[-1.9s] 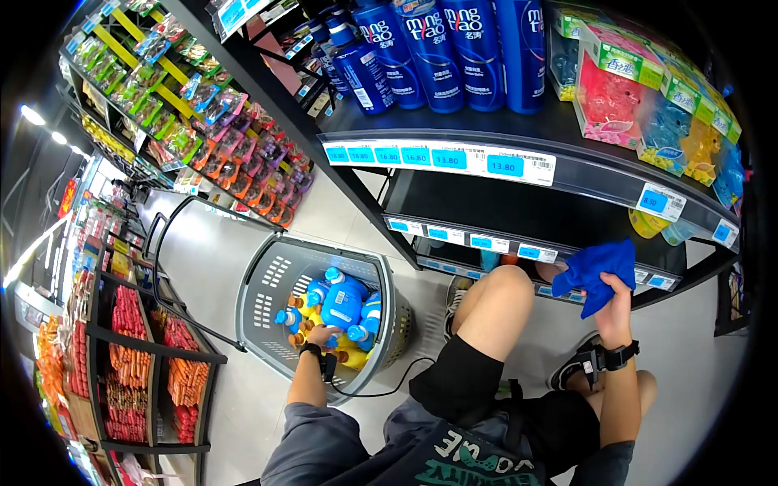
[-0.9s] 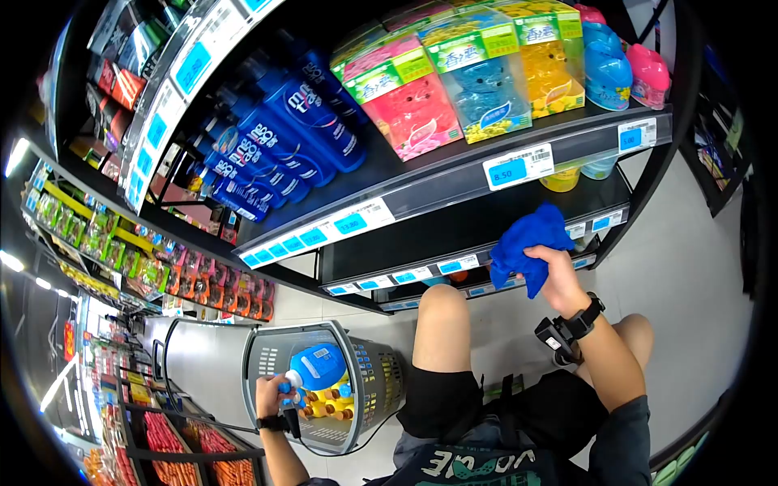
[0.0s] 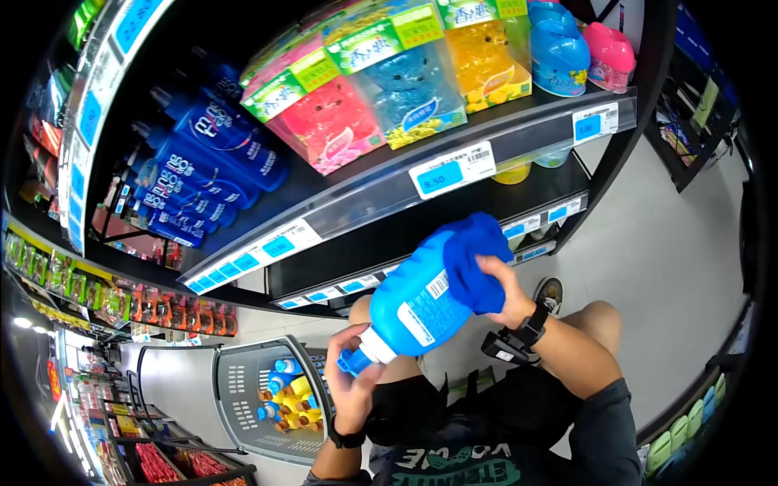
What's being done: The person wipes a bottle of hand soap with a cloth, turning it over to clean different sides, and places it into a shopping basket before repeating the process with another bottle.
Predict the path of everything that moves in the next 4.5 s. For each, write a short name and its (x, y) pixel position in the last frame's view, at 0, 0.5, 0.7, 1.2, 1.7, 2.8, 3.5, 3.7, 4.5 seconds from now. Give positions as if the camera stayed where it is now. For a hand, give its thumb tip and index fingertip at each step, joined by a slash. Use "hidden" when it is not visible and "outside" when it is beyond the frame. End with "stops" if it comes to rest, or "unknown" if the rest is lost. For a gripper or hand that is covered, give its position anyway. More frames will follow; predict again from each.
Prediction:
dark blue cloth: (478, 258) (481, 263) (466, 271) (394, 365) (443, 282) (398, 378) (432, 327) (456, 302) (446, 314)
blue pump soap bottle with white label: (416, 306) (434, 330) (422, 329) (436, 320) (396, 331) (432, 395) (373, 343) (401, 346) (398, 360)
left hand: (381, 358)/(367, 325) (348, 349)/(363, 343) (342, 348)/(356, 345) (367, 359)/(376, 349) (334, 363)/(348, 352) (372, 371)/(373, 370) (302, 359)/(307, 354) (334, 385)/(332, 381) (331, 368)/(357, 335)
right hand: (471, 259)/(449, 250) (463, 284)/(451, 247) (457, 270)/(433, 250) (409, 377)/(381, 356) (442, 265)/(422, 266) (406, 399)/(389, 364) (438, 305)/(405, 312) (447, 268)/(403, 276) (443, 348)/(434, 323)

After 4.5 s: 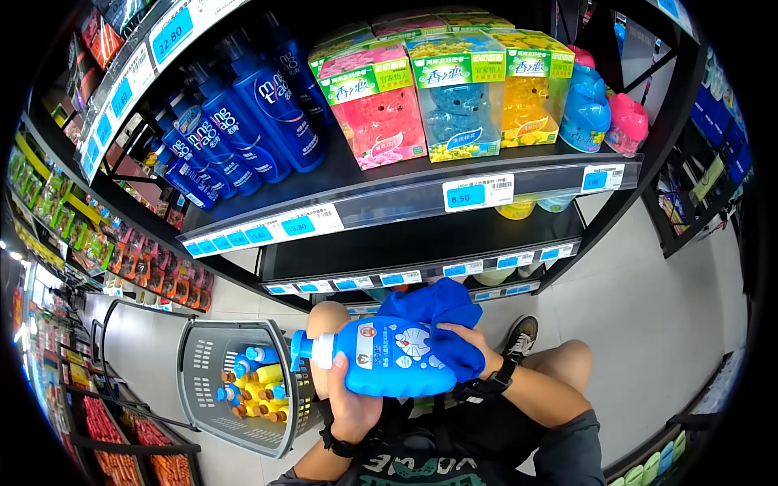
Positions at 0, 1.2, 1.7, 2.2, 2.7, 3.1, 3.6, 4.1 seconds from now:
dark blue cloth: (440, 322) (421, 346) (410, 332) (421, 332) (416, 357) (437, 345) (504, 288) (489, 270)
blue pump soap bottle with white label: (389, 357) (410, 392) (421, 399) (418, 390) (355, 356) (392, 343) (480, 278) (488, 219)
left hand: (329, 352)/(355, 326) (401, 392)/(390, 347) (422, 402)/(416, 364) (408, 384)/(396, 341) (338, 365)/(323, 327) (394, 381)/(333, 323) (479, 308)/(466, 261) (473, 241)/(463, 209)
right hand: (432, 353)/(428, 329) (409, 359)/(397, 338) (415, 359)/(402, 317) (417, 345)/(410, 335) (411, 373)/(400, 350) (436, 313)/(412, 313) (515, 266)/(487, 262) (505, 258)/(482, 251)

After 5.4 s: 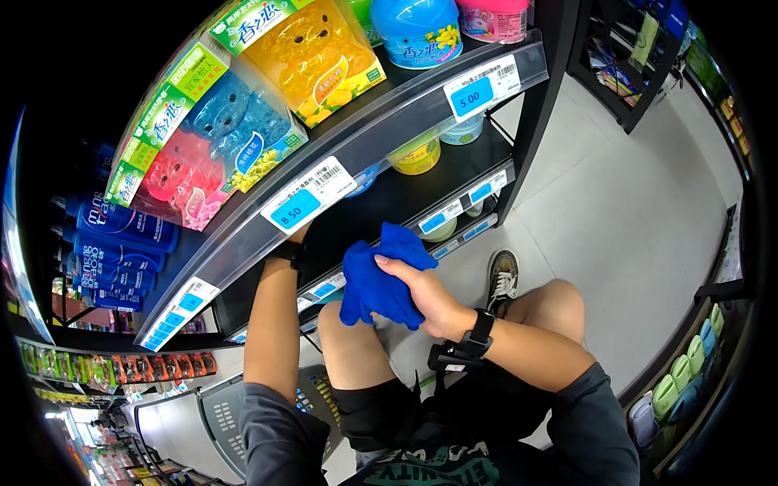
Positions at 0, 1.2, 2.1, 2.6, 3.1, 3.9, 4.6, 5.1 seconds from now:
dark blue cloth: (382, 277) (379, 268) (349, 307) (343, 299) (318, 341) (386, 314) (343, 373) (371, 322)
blue pump soap bottle with white label: (362, 182) hidden (300, 223) hidden hidden hidden hidden hidden
blue pump soap bottle with yellow label: hidden hidden (296, 390) (245, 419) (245, 393) (356, 379) (308, 378) (331, 375)
left hand: (317, 178)/(302, 160) (218, 335)/(233, 325) (308, 395)/(286, 392) (231, 435)/(232, 430) (229, 444)/(218, 420) (274, 378)/(277, 374) (280, 369)/(269, 372) (285, 375)/(268, 380)
right hand: (382, 255)/(370, 261) (384, 239)/(373, 245) (338, 284)/(343, 273) (339, 275)/(336, 267) (334, 306)/(297, 314) (379, 285)/(352, 301) (345, 388)/(320, 343) (367, 311)/(344, 315)

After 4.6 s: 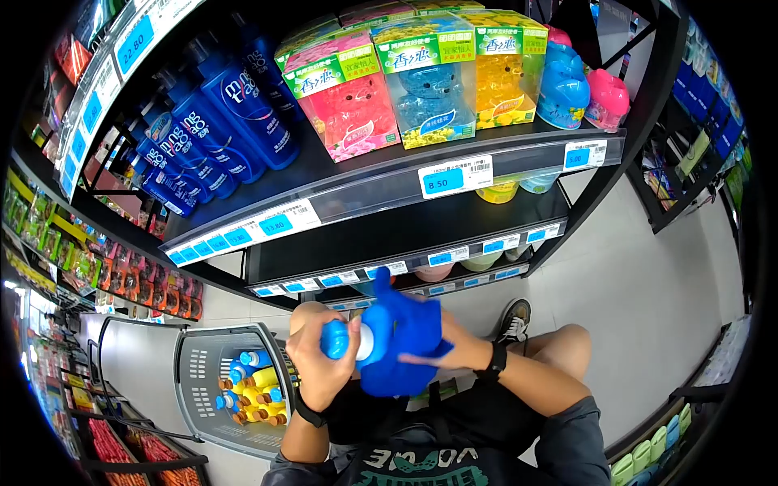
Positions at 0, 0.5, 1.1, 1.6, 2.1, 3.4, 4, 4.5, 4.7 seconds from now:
dark blue cloth: (405, 340) (429, 308) (447, 297) (424, 302) (394, 326) (415, 295) (416, 307) (389, 350) (397, 328)
blue pump soap bottle with yellow label: (374, 335) (388, 341) (403, 320) (396, 352) (430, 377) (369, 334) (349, 328) (333, 350) (356, 339)
left hand: (354, 317)/(339, 318) (360, 323)/(342, 323) (420, 348)/(360, 297) (408, 349)/(384, 318) (436, 365)/(420, 330) (390, 374)/(348, 306) (296, 344)/(301, 309) (336, 349)/(316, 319) (342, 340)/(317, 315)
right hand: (401, 356)/(394, 307) (431, 296)/(404, 295) (447, 277)/(419, 272) (423, 299)/(410, 288) (411, 338)/(401, 311) (426, 286)/(390, 286) (393, 364)/(395, 289) (395, 383)/(374, 324) (405, 359)/(388, 313)

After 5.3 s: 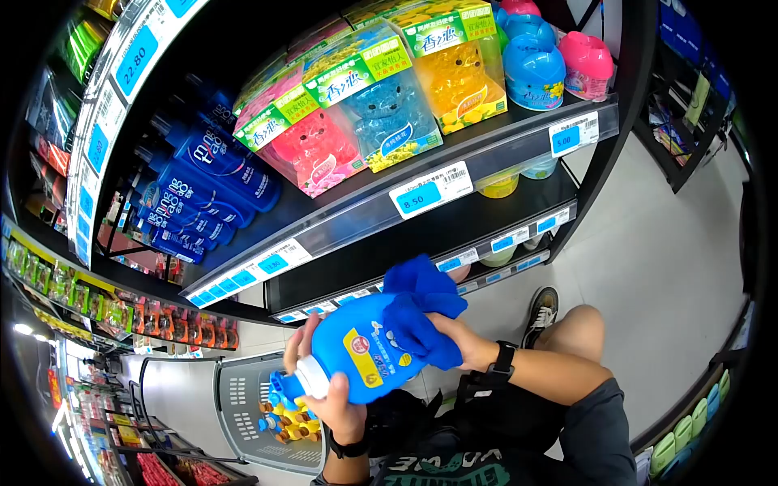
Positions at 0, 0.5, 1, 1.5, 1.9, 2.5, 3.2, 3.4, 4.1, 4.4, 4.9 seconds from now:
dark blue cloth: (422, 310) (409, 341) (408, 342) (402, 348) (439, 331) (442, 332) (484, 270) (488, 271) (461, 248) (468, 239) (470, 226)
blue pump soap bottle with yellow label: (362, 349) (337, 354) (367, 360) (367, 365) (378, 400) (349, 372) (443, 274) (459, 240) (450, 211) (440, 216) hidden
left hand: (337, 372)/(299, 326) (307, 374)/(277, 351) (377, 373)/(348, 345) (385, 368)/(355, 345) (341, 410)/(327, 376) (309, 370)/(300, 348) (479, 313)/(486, 285) (477, 272)/(483, 242) (447, 215)/(443, 200) (429, 199)/(426, 189) (433, 204)/(431, 195)
right hand: (416, 313)/(392, 313) (400, 354)/(394, 337) (399, 384)/(386, 337) (406, 375)/(391, 330) (429, 326)/(397, 313) (418, 329)/(398, 317) (472, 263)/(445, 266) (483, 245)/(459, 245) (473, 224)/(446, 226) (479, 214)/(456, 215) (474, 203)/(455, 197)

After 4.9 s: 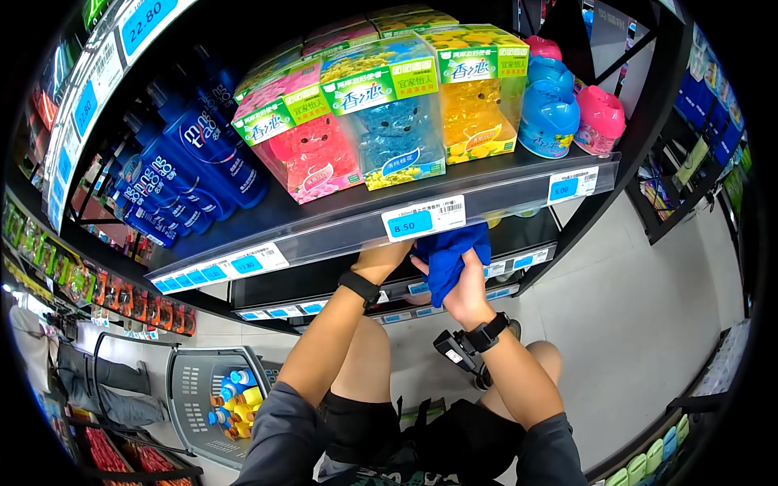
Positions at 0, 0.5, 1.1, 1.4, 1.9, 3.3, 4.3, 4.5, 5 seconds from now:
dark blue cloth: (452, 255) (454, 254) (447, 254) (443, 254) (441, 254) (412, 274) (470, 333) (456, 331) (369, 349)
blue pump soap bottle with yellow label: hidden hidden (254, 410) (254, 410) hidden (219, 396) (416, 319) (396, 324) (354, 352)
left hand: (417, 227)/(417, 217) (413, 222)/(416, 207) (411, 220)/(407, 205) (411, 218)/(405, 200) (234, 311)/(243, 304) (196, 404)/(190, 395) (434, 353)/(383, 306) (402, 350)/(361, 313) (367, 359)/(346, 331)
right hand: (460, 233)/(442, 225) (461, 225)/(442, 215) (456, 219)/(441, 208) (455, 217)/(438, 209) (460, 223)/(434, 214) (425, 256)/(403, 260) (485, 302)/(444, 297) (468, 293)/(441, 287) (360, 371)/(353, 330)

